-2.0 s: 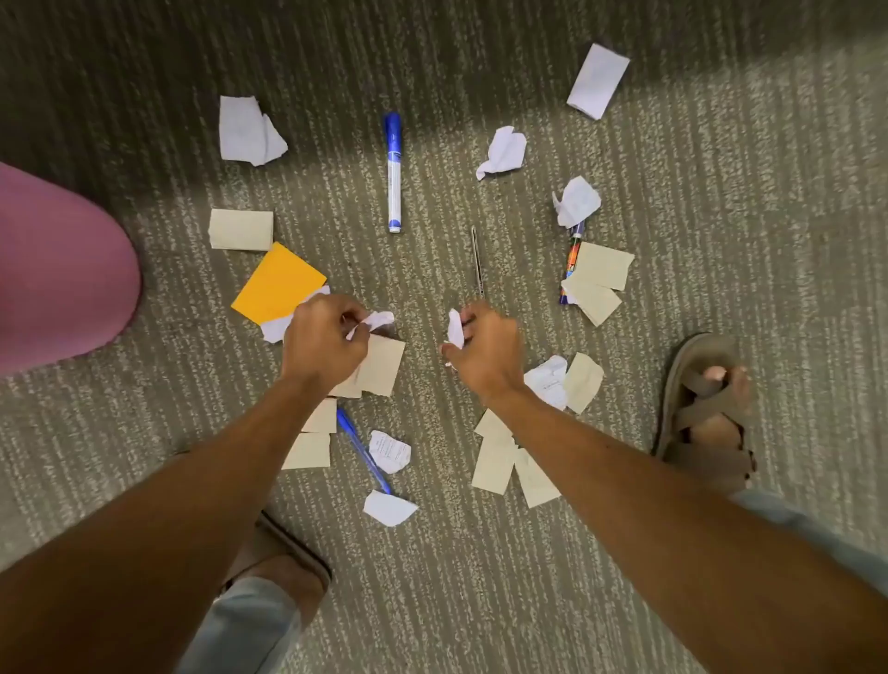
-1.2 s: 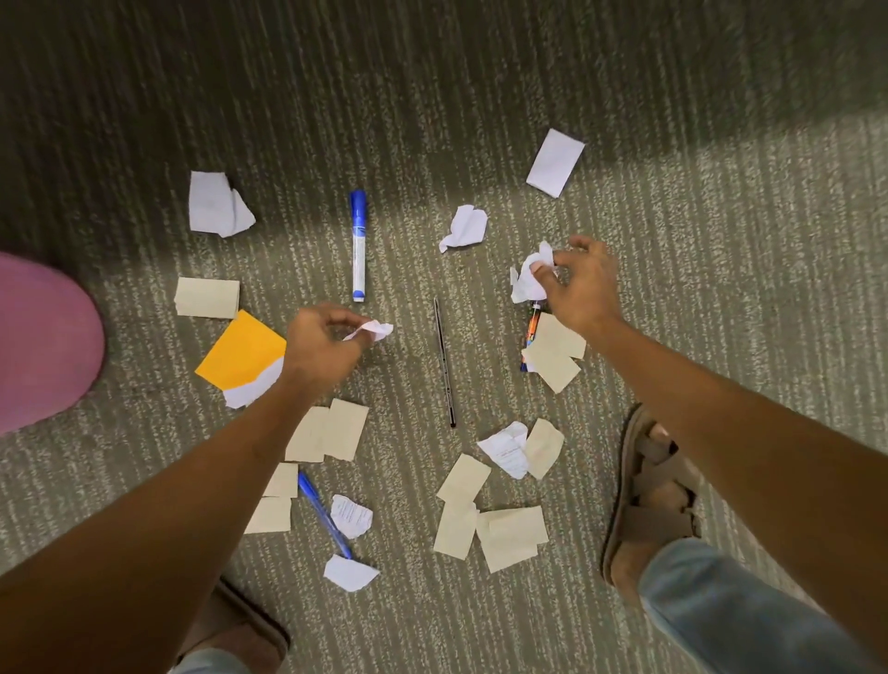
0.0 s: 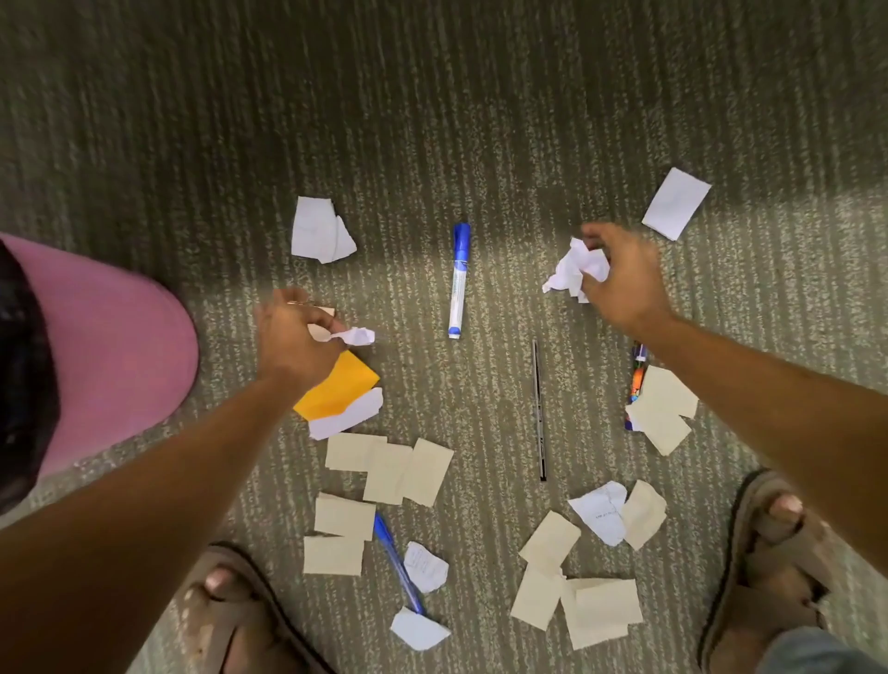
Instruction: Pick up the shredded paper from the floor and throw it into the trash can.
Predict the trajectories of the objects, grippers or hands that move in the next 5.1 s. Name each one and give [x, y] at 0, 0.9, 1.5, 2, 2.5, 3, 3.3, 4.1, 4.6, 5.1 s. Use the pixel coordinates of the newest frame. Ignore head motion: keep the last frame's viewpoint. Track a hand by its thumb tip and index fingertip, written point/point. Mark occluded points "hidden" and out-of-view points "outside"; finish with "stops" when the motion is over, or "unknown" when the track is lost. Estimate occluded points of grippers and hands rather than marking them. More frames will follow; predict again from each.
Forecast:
small white paper scrap: [354, 336] [302, 323] [319, 275] outside outside hidden hidden hidden hidden hidden
crumpled white paper scrap: [588, 264] [590, 283] [569, 285] outside outside hidden hidden hidden hidden hidden
crumpled white paper scrap: [580, 272] [567, 290] [561, 288] hidden hidden hidden hidden hidden hidden hidden
crumpled white paper scrap: [562, 277] [579, 289] [554, 285] outside outside hidden hidden hidden hidden hidden
beige paper piece: [322, 322] [312, 334] [347, 271] outside outside hidden hidden hidden hidden hidden
beige paper piece: [426, 472] [426, 472] [426, 472] [426, 472] [426, 472] [426, 472] [426, 472] [426, 472] [427, 490] [393, 505]
beige paper piece: [344, 517] [344, 517] [344, 517] [344, 517] [344, 517] [344, 517] [344, 517] [344, 517] [349, 525] [343, 552]
left hand: [367, 334]/[345, 332] [282, 334]/[279, 319] [335, 286]/[332, 277] outside outside outside [185, 478]/[146, 518] [341, 555]/[335, 484] [327, 546]/[326, 527] [325, 584]/[330, 554]
right hand: [583, 272]/[586, 232] [583, 276]/[588, 261] [561, 276]/[570, 270] outside outside outside [384, 285]/[408, 305] [432, 497]/[429, 434] [439, 487]/[445, 454] [400, 503]/[405, 483]

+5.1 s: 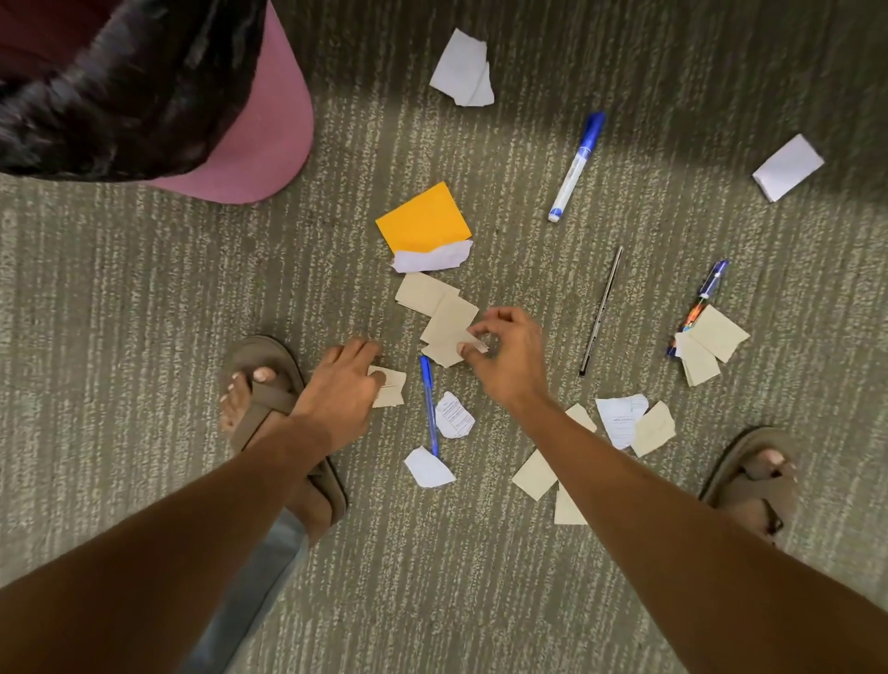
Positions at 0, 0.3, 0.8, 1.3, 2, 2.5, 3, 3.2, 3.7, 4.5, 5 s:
beige paper piece: [452, 347] [446, 336] [451, 344] [510, 360] [539, 323] [544, 327] [500, 369] [488, 389] [450, 370] [412, 384] [417, 385]
beige paper piece: [450, 318] [437, 342] [445, 347] [501, 359] [529, 325] [537, 334] [493, 374] [482, 394] [444, 376] [407, 390] [410, 391]
beige paper piece: [425, 293] [425, 293] [425, 293] [445, 302] [506, 301] [517, 344] [472, 383] [462, 402] [425, 382] [387, 397] [391, 399]
beige paper piece: [386, 381] [391, 385] [386, 340] [441, 334] [488, 338] [511, 357] [467, 394] [458, 413] [423, 393] [387, 407] [390, 409]
beige paper piece: [388, 393] [390, 397] [390, 347] [440, 341] [481, 354] [502, 372] [458, 405] [449, 423] [416, 404] [387, 418] [389, 421]
beige paper piece: [579, 417] [579, 417] [579, 417] [579, 417] [579, 417] [579, 417] [579, 417] [579, 417] [535, 437] [445, 427] [465, 413]
white paper scrap with writing: [454, 416] [454, 416] [454, 416] [454, 416] [454, 416] [454, 416] [454, 416] [454, 416] [454, 416] [447, 405] [474, 396]
left hand: [367, 399]/[374, 378] [360, 390]/[378, 370] [380, 330]/[387, 329] [431, 319]/[441, 311] [502, 301]/[511, 300] [524, 351]/[524, 320] [476, 389]/[475, 364] [462, 409]/[465, 387] [423, 388]/[426, 362] [387, 403]/[388, 379] [390, 407]/[391, 379]
right hand: [461, 347]/[469, 332] [445, 338]/[454, 317] [450, 350]/[465, 330] [504, 365]/[523, 352] [528, 327]/[540, 312] [559, 334]/[581, 313] [596, 434]/[569, 399] [578, 441]/[556, 410] [554, 428]/[536, 417] [463, 429]/[460, 385] [467, 412]/[477, 403]

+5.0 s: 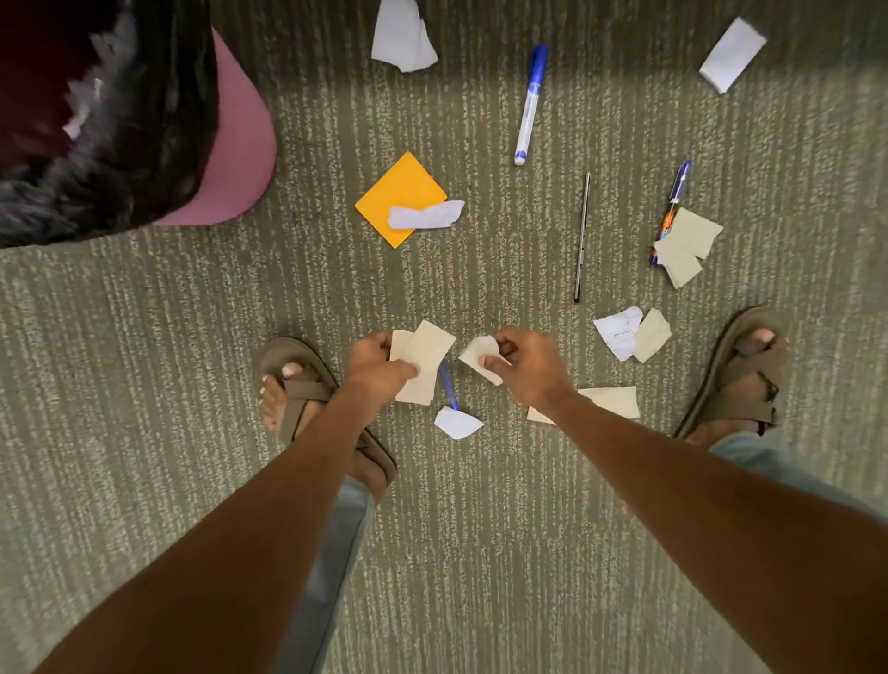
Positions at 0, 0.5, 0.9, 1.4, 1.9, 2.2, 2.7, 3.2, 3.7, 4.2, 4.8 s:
beige paper piece: [431, 346] [199, 169] outside hidden hidden hidden hidden hidden hidden hidden hidden
beige paper piece: [427, 353] [190, 183] outside hidden hidden hidden hidden hidden hidden hidden hidden
beige paper piece: [412, 364] [147, 199] outside hidden hidden hidden hidden hidden hidden hidden hidden
beige paper piece: [413, 374] [153, 221] outside hidden hidden hidden hidden hidden hidden hidden hidden
beige paper piece: [415, 385] [163, 244] outside hidden hidden hidden hidden hidden hidden hidden hidden
beige paper piece: [481, 360] [301, 77] outside hidden hidden hidden hidden hidden hidden hidden hidden
white paper scrap with writing: [486, 343] [380, 75] outside hidden hidden hidden hidden hidden hidden hidden hidden
small white paper scrap: [458, 422] [458, 422] [458, 422] [458, 422] [458, 422] [458, 422] [458, 422] [493, 418] [600, 400] [602, 406] [561, 359]
beige paper piece: [538, 414] [538, 414] [538, 414] [538, 414] [538, 414] [538, 414] [538, 414] [568, 406] [632, 403] [623, 397] [606, 405]
beige paper piece: [612, 402] [612, 402] [612, 402] [612, 402] [612, 402] [612, 402] [612, 402] [612, 402] [612, 402] [616, 400] [578, 381]
left hand: [413, 371]/[407, 347] [166, 211]/[142, 150] outside outside [524, 471]/[486, 429] [518, 517]/[504, 460] [457, 435]/[476, 401] [496, 417]/[499, 406] [605, 402]/[600, 390] [605, 407]/[606, 397] [571, 382]/[563, 364]
right hand: [482, 359]/[489, 349] [347, 118]/[371, 105] outside [340, 55]/[407, 134] [696, 419]/[720, 418] [647, 495]/[657, 469] [545, 425]/[549, 423] [568, 421]/[587, 413] [640, 414]/[641, 413] [630, 409]/[633, 408] [619, 414]/[622, 412]

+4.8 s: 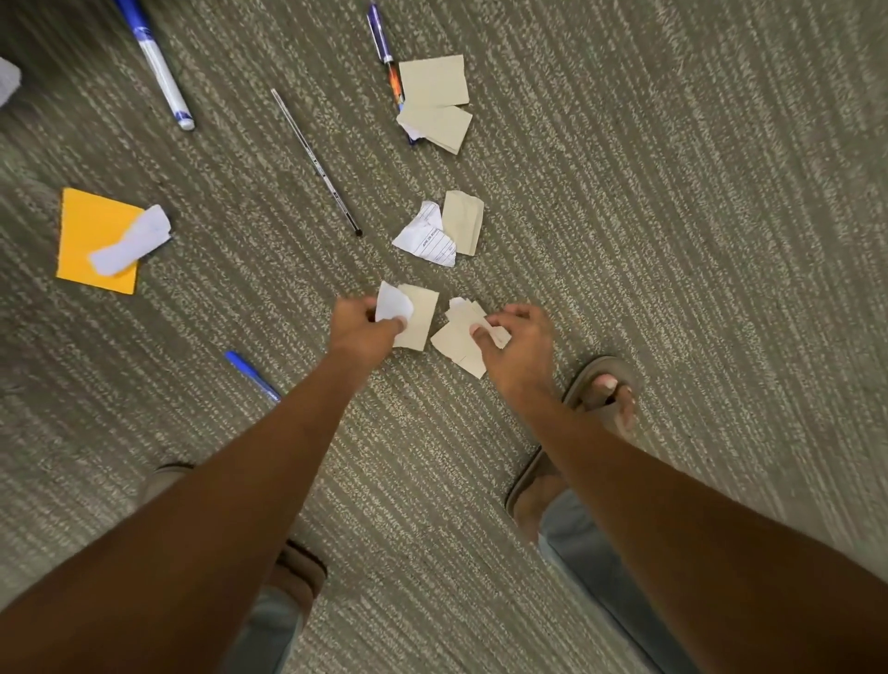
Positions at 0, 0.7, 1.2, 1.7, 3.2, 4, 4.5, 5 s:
small white paper scrap: [393, 303] [348, 303] outside outside hidden hidden hidden hidden
beige paper piece: [466, 322] [458, 310] [283, 212] outside hidden hidden hidden hidden
beige paper piece: [413, 317] [371, 309] outside hidden hidden hidden hidden hidden
beige paper piece: [463, 349] [441, 334] [257, 257] outside hidden hidden hidden hidden
left hand: [402, 323]/[392, 307] [360, 321]/[348, 306] outside unknown
right hand: [475, 326]/[485, 320] [452, 318]/[471, 296] [259, 239]/[283, 197] outside outside/[249, 33] [387, 103]/[362, 91] [484, 188]/[491, 185] [460, 241]/[456, 182]

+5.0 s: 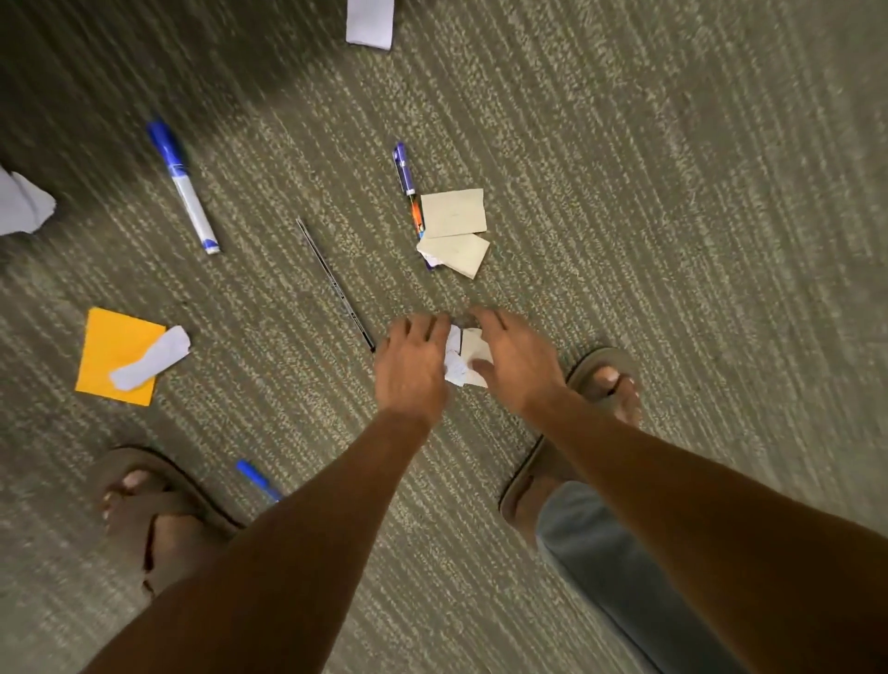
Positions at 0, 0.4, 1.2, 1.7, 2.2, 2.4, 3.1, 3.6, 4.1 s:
white paper scrap with writing: [454, 356] [417, 358] [335, 379] [228, 355] [202, 371] [198, 366] [218, 286] [245, 272] [134, 262]
creased beige paper piece: [476, 356] [480, 358] [456, 317] [456, 250] [443, 279] [443, 281] [436, 235] [438, 241] [386, 232]
white paper strip: [151, 359] [151, 359] [151, 359] [151, 359] [151, 359] [158, 335] [205, 271] [234, 263] [114, 250]
beige paper piece: [455, 253] [455, 253] [455, 253] [455, 253] [441, 268] [439, 270] [432, 235] [439, 245] [383, 250]
beige paper piece: [454, 213] [454, 213] [454, 213] [454, 213] [454, 213] [454, 213] [450, 210] [447, 248] [386, 264]
left hand: [443, 374]/[439, 315] [413, 357]/[410, 332] [322, 367]/[329, 357] [222, 357]/[222, 330] [193, 373]/[186, 370] [181, 374]/[170, 369] [203, 294]/[194, 281] [243, 278]/[230, 260] [144, 265]/[110, 248]
right hand: [472, 359]/[471, 303] [476, 337]/[472, 328] [452, 317]/[464, 293] [454, 262]/[466, 231] [450, 300]/[457, 275] [451, 300]/[458, 276] [446, 260]/[446, 224] [462, 255]/[451, 229] [367, 268]/[396, 215]

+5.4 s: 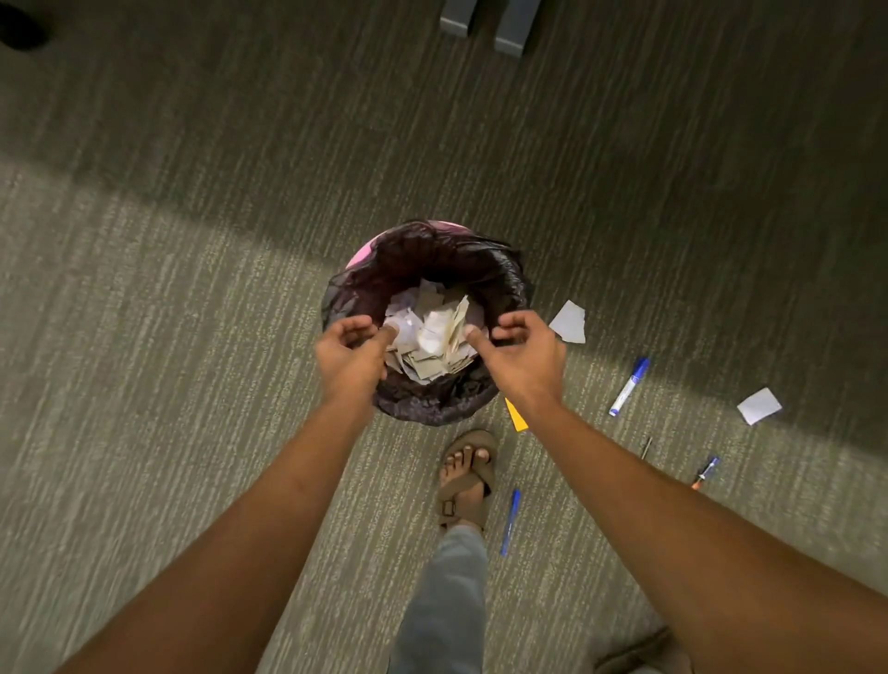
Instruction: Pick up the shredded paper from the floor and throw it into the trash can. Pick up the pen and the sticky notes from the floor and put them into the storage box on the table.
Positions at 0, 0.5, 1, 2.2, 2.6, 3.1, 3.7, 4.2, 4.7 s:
torn white paper piece: [568, 321] [568, 321] [568, 321] [568, 321] [581, 323] [581, 356] [581, 360] [640, 410] [641, 401]
torn white paper piece: [579, 331] [579, 331] [579, 331] [579, 331] [579, 331] [579, 331] [577, 341] [632, 417] [638, 411]
folded white paper rectangle: [759, 406] [759, 406] [759, 406] [759, 406] [749, 408] [709, 425] [623, 421] [660, 428] [656, 400]
left hand: [394, 325]/[372, 322] [502, 330]/[489, 328] [634, 392]/[635, 387] [584, 337]/[572, 326] [586, 337]/[577, 336] [583, 369]/[574, 348] [576, 359]/[571, 346] [627, 407]/[634, 410] [646, 408]/[638, 403]
right hand: [468, 325]/[498, 324] [625, 359]/[635, 373] [783, 428]/[789, 432] [743, 409]/[764, 405] [737, 419]/[759, 411] [719, 426]/[721, 426] [631, 424]/[645, 418] [669, 431]/[687, 424] [680, 398]/[686, 387]

